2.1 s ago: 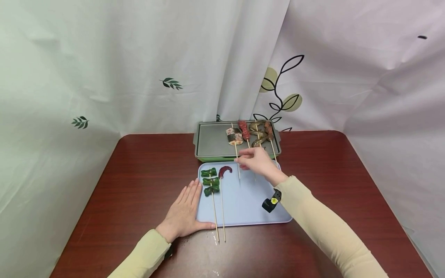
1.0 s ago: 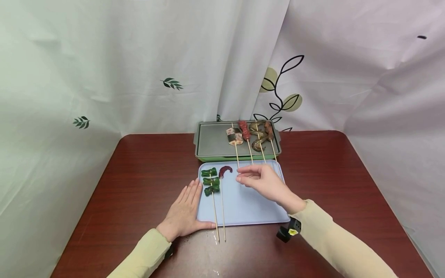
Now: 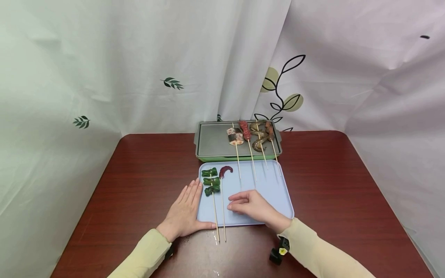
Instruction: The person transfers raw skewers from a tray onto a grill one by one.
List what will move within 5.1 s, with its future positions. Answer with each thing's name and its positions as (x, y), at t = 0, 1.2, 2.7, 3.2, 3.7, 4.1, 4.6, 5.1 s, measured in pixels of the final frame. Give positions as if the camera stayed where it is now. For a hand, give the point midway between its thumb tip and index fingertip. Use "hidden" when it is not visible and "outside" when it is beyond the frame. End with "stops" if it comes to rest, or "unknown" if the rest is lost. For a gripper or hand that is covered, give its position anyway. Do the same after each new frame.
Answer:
purple octopus tentacle skewer: (222, 174) (222, 174) (222, 173) (222, 173) (223, 173) (222, 170) (216, 165) (216, 142)
right hand: (225, 206) (220, 214) (217, 215) (223, 213) (227, 214) (228, 214) (227, 213) (222, 187)

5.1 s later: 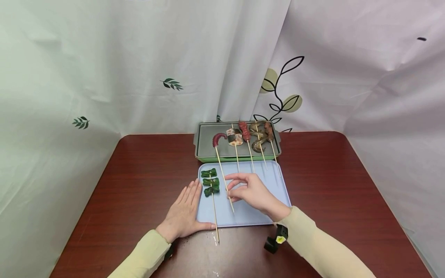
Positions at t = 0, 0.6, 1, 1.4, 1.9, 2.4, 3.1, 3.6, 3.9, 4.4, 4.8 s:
purple octopus tentacle skewer: (216, 142) (221, 128) stops
right hand: (222, 188) (221, 158) (221, 156) (221, 156) (221, 157) (222, 162) (225, 183) (222, 200) (217, 212) (212, 214) (210, 214)

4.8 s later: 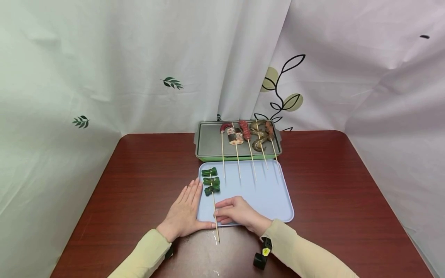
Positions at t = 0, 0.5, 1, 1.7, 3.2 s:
green pepper skewer: (212, 188) (212, 188) (210, 185) (210, 155) (210, 141)
right hand: (210, 213) (211, 212) (212, 211) (210, 181) (208, 157)

